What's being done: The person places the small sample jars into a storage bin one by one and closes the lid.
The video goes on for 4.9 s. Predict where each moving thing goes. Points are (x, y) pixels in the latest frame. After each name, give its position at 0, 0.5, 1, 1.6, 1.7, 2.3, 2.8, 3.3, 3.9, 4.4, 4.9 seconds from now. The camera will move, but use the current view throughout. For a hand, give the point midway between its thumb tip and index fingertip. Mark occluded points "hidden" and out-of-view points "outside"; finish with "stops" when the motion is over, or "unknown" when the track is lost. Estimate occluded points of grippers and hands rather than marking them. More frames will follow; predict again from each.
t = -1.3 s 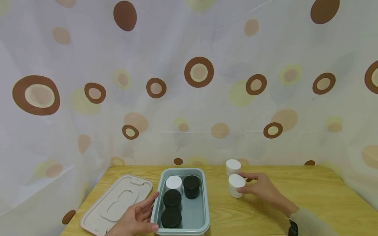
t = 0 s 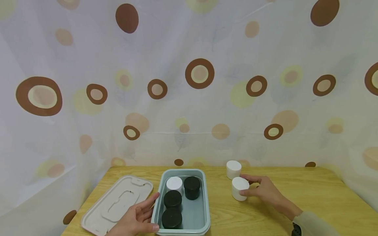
small white jar: (240, 189) (235, 186) (220, 182) (201, 183) (199, 184) (192, 190) (191, 197) (191, 200) (192, 201) stops
right hand: (242, 181) (236, 177) (222, 174) (205, 176) (202, 177) (194, 184) (192, 190) (193, 193) (193, 195) (194, 194) (216, 174)

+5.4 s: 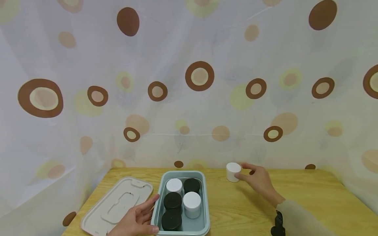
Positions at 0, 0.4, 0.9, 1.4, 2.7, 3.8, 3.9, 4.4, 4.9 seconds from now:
small white jar: (233, 172) (233, 172) (233, 174) (237, 185) (241, 193) (230, 197) (227, 197) (215, 197) (200, 201)
right hand: (240, 167) (237, 165) (235, 168) (240, 177) (242, 184) (231, 188) (230, 188) (217, 189) (203, 193)

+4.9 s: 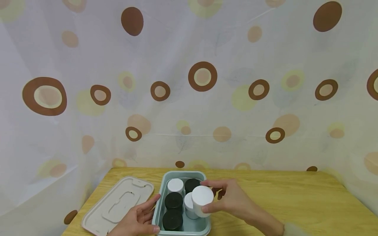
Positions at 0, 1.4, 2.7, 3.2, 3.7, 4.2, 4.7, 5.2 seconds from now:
small white jar: (203, 201) (194, 216) (193, 219) (193, 219) (193, 222) stops
right hand: (205, 193) (195, 208) (195, 212) (194, 213) (196, 211) (205, 206) (203, 209) (190, 210)

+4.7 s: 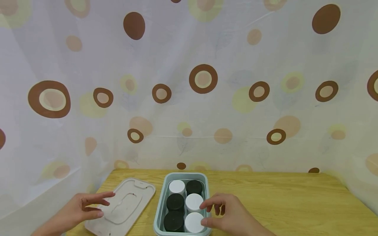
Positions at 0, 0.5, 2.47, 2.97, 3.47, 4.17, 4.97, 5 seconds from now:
white plastic bin lid: (121, 208) (121, 208) hidden hidden (131, 194) (148, 186) (164, 183) (166, 183)
left hand: (118, 198) (102, 210) unknown
right hand: (204, 210) (191, 211) (185, 209) (184, 202) (184, 195) (185, 180) (196, 173) (197, 173)

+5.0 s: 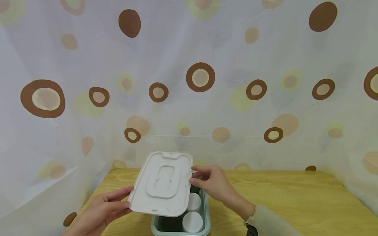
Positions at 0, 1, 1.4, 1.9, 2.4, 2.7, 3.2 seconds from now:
white plastic bin lid: (163, 183) (176, 175) (177, 170) (176, 162) (177, 187) (179, 193) hidden
left hand: (139, 192) (154, 179) (155, 176) (156, 171) (163, 174) (166, 180) unknown
right hand: (195, 172) (206, 166) (206, 168) (208, 164) (207, 177) (207, 184) unknown

